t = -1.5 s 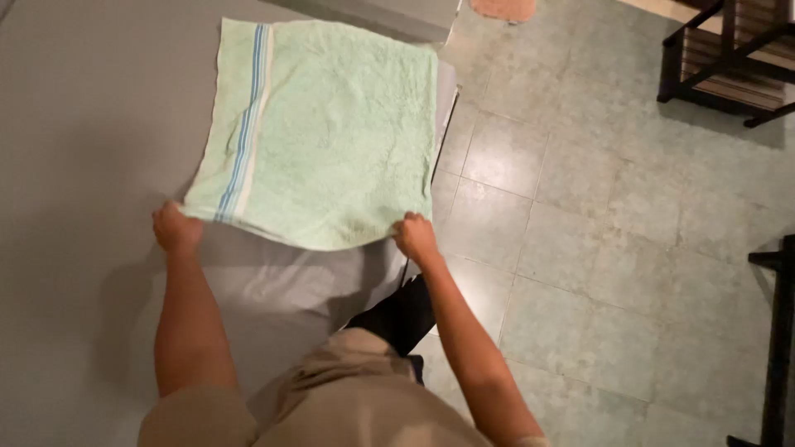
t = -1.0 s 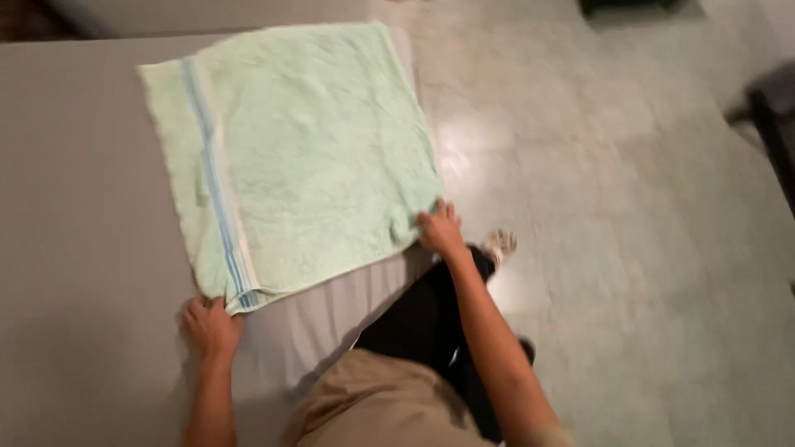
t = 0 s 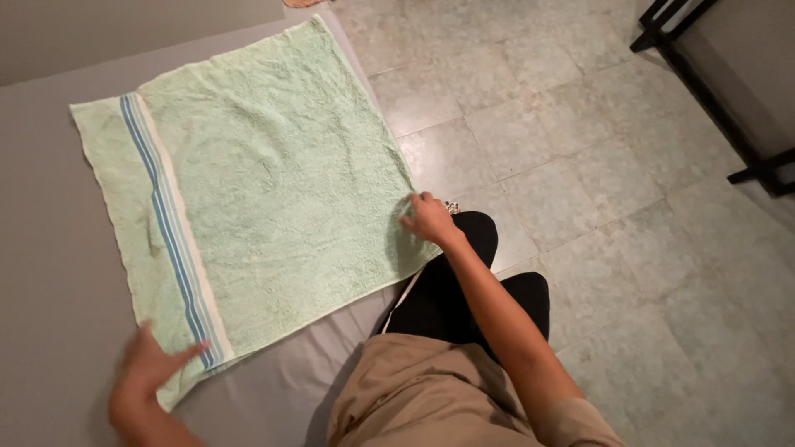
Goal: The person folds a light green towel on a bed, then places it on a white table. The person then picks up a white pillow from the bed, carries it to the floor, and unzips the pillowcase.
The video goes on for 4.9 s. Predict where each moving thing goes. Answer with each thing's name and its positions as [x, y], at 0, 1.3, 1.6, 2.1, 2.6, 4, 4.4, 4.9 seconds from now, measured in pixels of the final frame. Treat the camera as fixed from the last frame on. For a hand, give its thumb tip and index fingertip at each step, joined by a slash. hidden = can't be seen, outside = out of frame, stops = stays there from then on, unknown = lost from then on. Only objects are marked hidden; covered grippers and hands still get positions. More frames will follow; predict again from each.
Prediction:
light green towel with blue stripes: [257, 202] [242, 184] stops
left hand: [209, 348]/[148, 325] [302, 220]/[281, 201] [243, 243]/[211, 228] [178, 261]/[143, 258] [298, 202]/[278, 181] [204, 210]/[171, 196] [225, 199]/[194, 178] [266, 164]/[240, 142]
right hand: [402, 220]/[412, 199] [319, 223]/[322, 189] [352, 201]/[360, 170] [374, 190]/[396, 163] [383, 183]/[406, 165] [323, 137]/[335, 109] [325, 139]/[340, 112] [332, 141]/[340, 113]

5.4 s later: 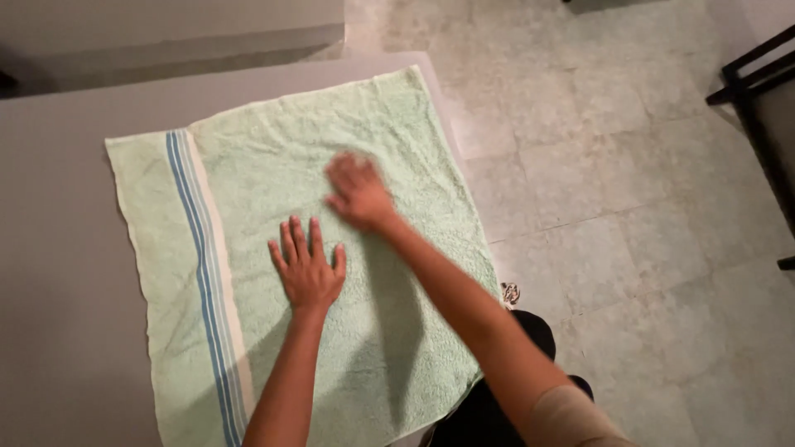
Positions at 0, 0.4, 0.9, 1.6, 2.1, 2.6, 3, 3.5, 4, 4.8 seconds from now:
light green towel with blue stripes: [304, 267] [304, 267] [304, 267] [311, 278] [319, 283] [329, 278] stops
left hand: [339, 245]/[313, 221] [342, 254]/[319, 228] [301, 201]/[282, 193] [303, 195]/[282, 166] [309, 205]/[278, 173] [307, 206]/[280, 175] [303, 191]/[280, 162] [238, 170]/[224, 156] [189, 168]/[187, 155] [312, 178]/[273, 157]
right hand: [326, 201]/[326, 168] [363, 173]/[369, 143] [357, 190]/[371, 158] [401, 109]/[416, 97] [425, 80]/[432, 76] [399, 146]/[416, 114] [335, 186]/[348, 154] [344, 195]/[356, 162] stops

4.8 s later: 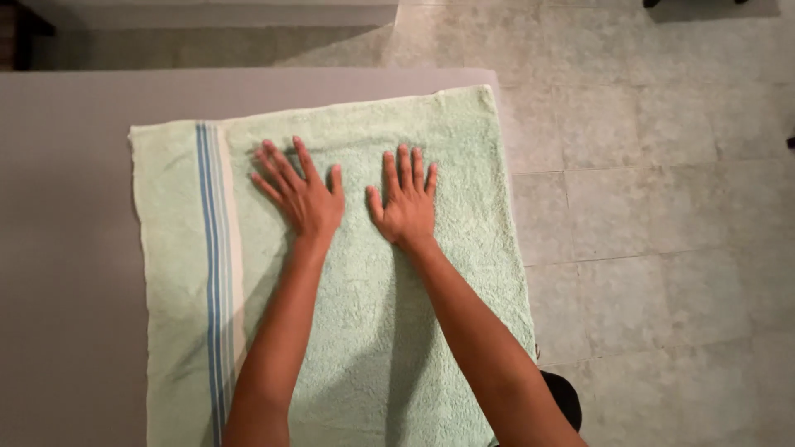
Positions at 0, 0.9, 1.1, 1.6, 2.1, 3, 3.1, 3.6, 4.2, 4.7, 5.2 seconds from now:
light green towel with blue stripes: [333, 279] [333, 279] [333, 279] [333, 279] [333, 279] [333, 279] [333, 279] [333, 279] [348, 292] [312, 306] [312, 306]
left hand: [337, 164]/[297, 137] [348, 175]/[307, 148] [348, 174]/[306, 147] [349, 177]/[306, 154] [344, 177]/[304, 152] [337, 176]/[303, 155] [339, 177]/[305, 156] [248, 144]/[224, 112] [153, 151]/[137, 140] [250, 219]/[222, 197] [217, 202]/[182, 179]
right hand: [369, 190]/[388, 154] [362, 108]/[364, 99] [355, 96]/[362, 92] [300, 115]/[310, 102] [402, 74]/[411, 50] [362, 190]/[385, 154] [365, 190]/[386, 153] [373, 189]/[393, 150] [375, 191]/[394, 151] [374, 185]/[393, 148] [398, 207]/[409, 175]

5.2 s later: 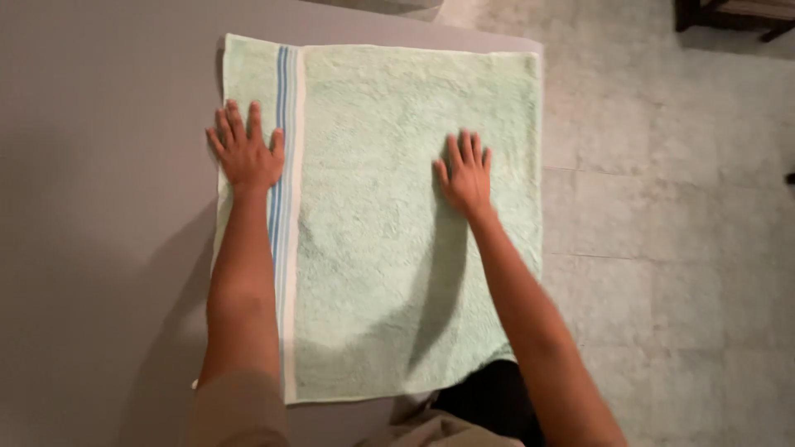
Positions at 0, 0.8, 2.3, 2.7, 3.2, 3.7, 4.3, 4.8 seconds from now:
light green towel with blue stripes: [376, 214] [376, 214] [376, 214] [376, 214] [366, 205] [362, 251] outside [351, 361]
left hand: [279, 132]/[254, 104] [351, 206]/[339, 182] [259, 157]/[236, 137] [247, 205]/[211, 188] [228, 267]/[193, 277] [184, 268]/[182, 267] [87, 388]/[82, 407] [165, 334]/[133, 304]
right hand: [436, 163]/[450, 136] [477, 258]/[498, 237] [496, 272]/[521, 270] [492, 276]/[518, 271] [484, 298]/[511, 270] [508, 300]/[502, 293] [595, 392]/[594, 401] [606, 311]/[573, 319]

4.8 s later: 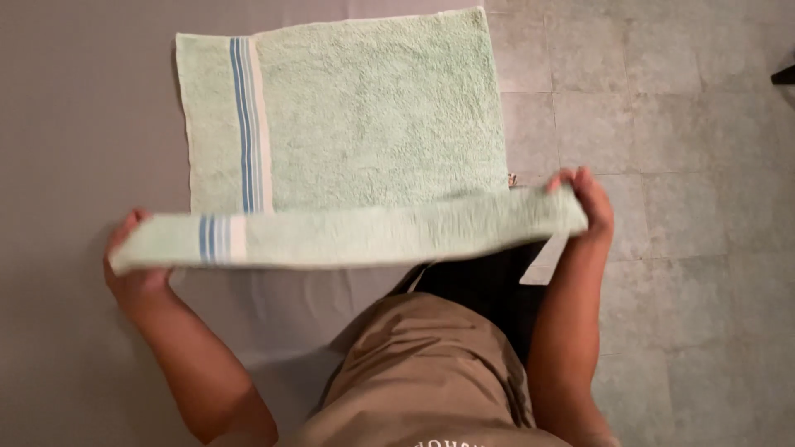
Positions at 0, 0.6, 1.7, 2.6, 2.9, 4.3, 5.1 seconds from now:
light green towel with blue stripes: [348, 186] [336, 132] [341, 127] [341, 110] [336, 105] [337, 107] [331, 102]
left hand: [171, 258]/[133, 228] [233, 129]/[218, 99] [208, 105]/[201, 96] [189, 36]/[188, 30] [182, 33]/[181, 32] [368, 118]/[347, 91] [212, 151]/[182, 163]
right hand: [584, 171]/[555, 189] [474, 95]/[480, 86] [495, 79]/[505, 67] [487, 8]/[490, 14] [483, 2]/[481, 13] [444, 116]/[467, 94] [487, 135]/[487, 139]

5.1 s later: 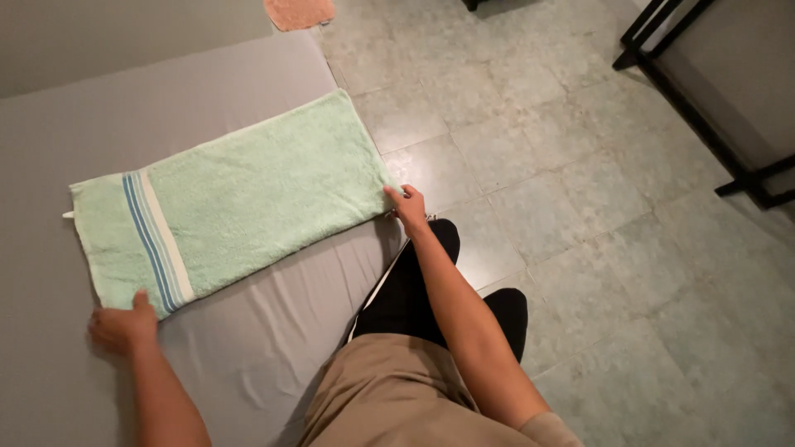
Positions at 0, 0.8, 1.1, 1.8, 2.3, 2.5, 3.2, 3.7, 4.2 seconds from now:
light green towel with blue stripes: [242, 209] [254, 227] [250, 220] stops
left hand: [140, 291]/[112, 314] [130, 316]/[120, 331] [130, 293]/[73, 311] [339, 199]/[313, 183] [338, 191]/[311, 171] [335, 183]/[310, 164] [335, 182]/[312, 164] [335, 183]/[312, 166] [330, 201]/[311, 182]
right hand: [387, 189]/[390, 192] [415, 213]/[420, 211] [412, 207]/[419, 207] [416, 204]/[417, 224] [411, 207]/[416, 224] [412, 211]/[416, 226] [411, 211]/[414, 224] [413, 213]/[417, 227] [408, 212]/[409, 221]

